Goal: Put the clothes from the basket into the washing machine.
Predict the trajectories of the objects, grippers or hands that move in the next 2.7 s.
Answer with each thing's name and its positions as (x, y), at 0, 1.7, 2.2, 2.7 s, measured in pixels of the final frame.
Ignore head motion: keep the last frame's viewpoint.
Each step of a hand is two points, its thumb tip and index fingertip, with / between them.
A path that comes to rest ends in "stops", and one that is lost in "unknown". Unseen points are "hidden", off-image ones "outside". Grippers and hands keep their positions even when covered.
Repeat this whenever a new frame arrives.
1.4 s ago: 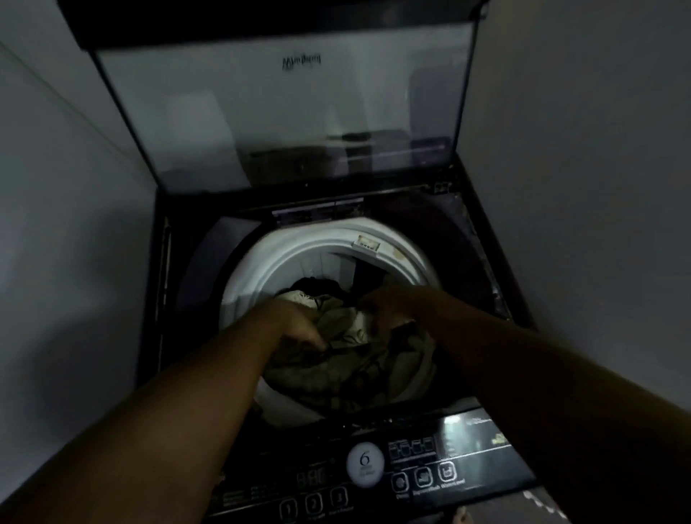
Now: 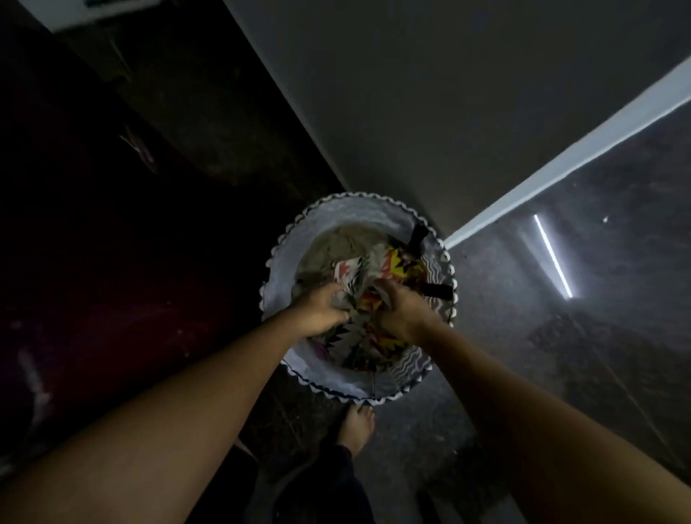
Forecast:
colorful patterned sheet: (369, 303) outside hidden hidden

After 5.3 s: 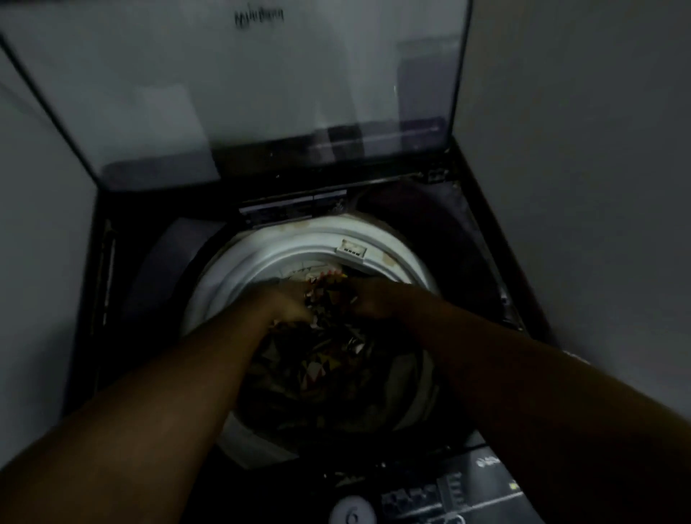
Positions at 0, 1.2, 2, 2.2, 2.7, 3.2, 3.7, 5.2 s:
colorful patterned sheet: (327, 330) hidden hidden hidden hidden (314, 289) stops
khaki cloth: (535, 418) (535, 418) (514, 400) (524, 399) (582, 443) outside outside (326, 279)
left hand: (320, 326)/(314, 296) (581, 445)/(569, 407) (516, 400)/(497, 375) (527, 410)/(515, 401) (553, 448)/(570, 437) outside outside (58, 88)/(188, 161)
right hand: (332, 310)/(328, 289) (608, 459)/(597, 425) (513, 414)/(511, 404) (535, 395)/(512, 402) (597, 447)/(595, 432) outside unknown

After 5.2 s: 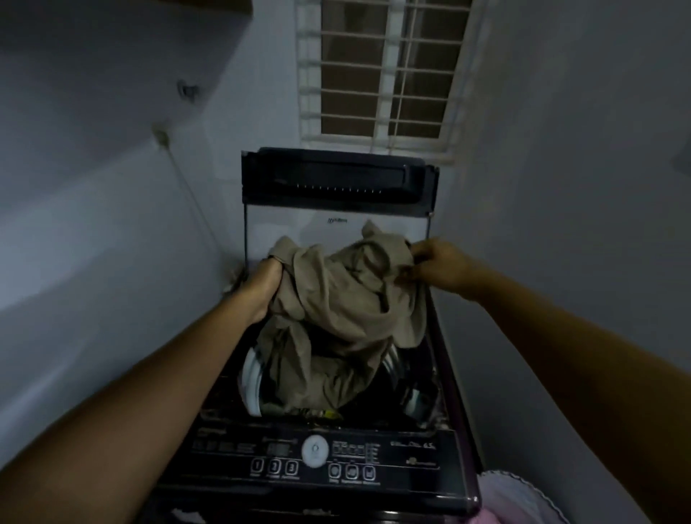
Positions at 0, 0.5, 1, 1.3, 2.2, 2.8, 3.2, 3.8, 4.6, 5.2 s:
khaki cloth: (337, 313) (329, 368) (325, 389) (323, 399) (327, 387) (318, 384) stops
pink satin cloth: (486, 518) (486, 518) (486, 518) (486, 518) (486, 518) (486, 518) (486, 518) outside outside outside
left hand: (292, 241)/(308, 260) (313, 348)/(315, 328) (296, 412)/(295, 396) (291, 410)/(291, 406) (300, 402)/(308, 385) (510, 380)/(515, 339) outside/(553, 495) outside/(467, 511) outside outside/(549, 479)
right hand: (404, 279)/(403, 277) (351, 348)/(362, 324) (350, 424)/(355, 416) (349, 393)/(347, 398) unknown

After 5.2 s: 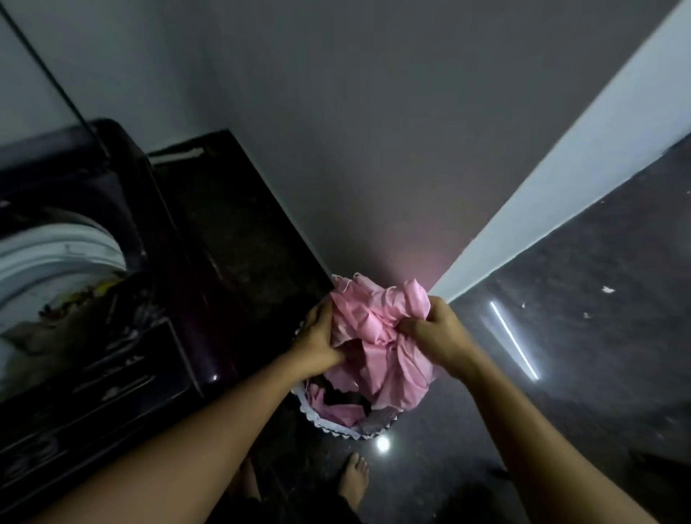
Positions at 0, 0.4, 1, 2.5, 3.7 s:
pink satin cloth: (376, 344) (410, 318) (502, 69) outside (442, 110)
left hand: (353, 353)/(332, 292) (365, 324)/(365, 236) (389, 162)/(381, 159) (391, 314)/(367, 248) unknown
right hand: (403, 322)/(395, 317) (444, 205)/(434, 190) unknown

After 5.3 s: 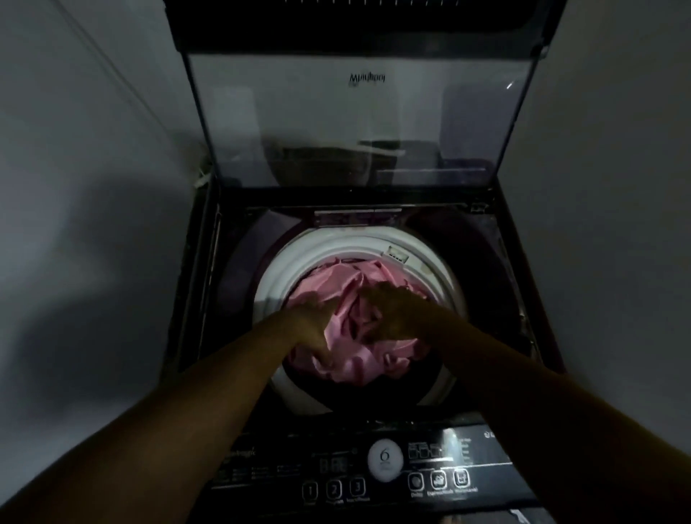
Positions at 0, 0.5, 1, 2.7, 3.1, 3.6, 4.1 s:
pink satin cloth: (354, 319) (355, 318) (357, 318) hidden hidden (348, 305) (348, 305)
navy blue satin cloth: hidden hidden hidden (449, 423) (483, 440) (574, 437) outside

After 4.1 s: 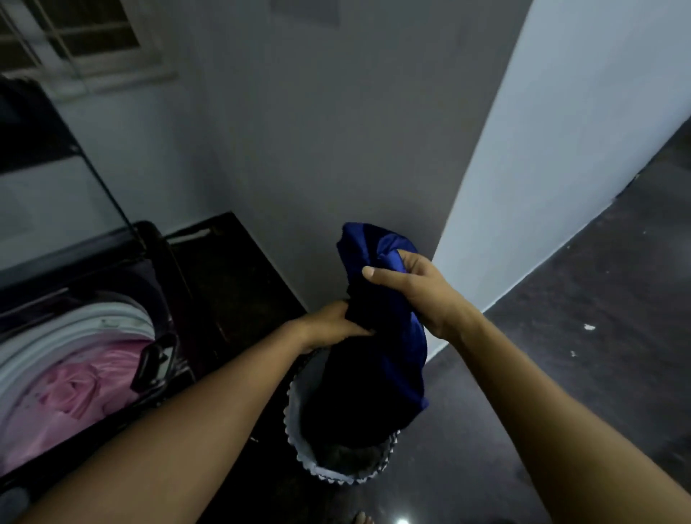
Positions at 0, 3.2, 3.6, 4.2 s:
navy blue satin cloth: (380, 324) hidden hidden (23, 399)

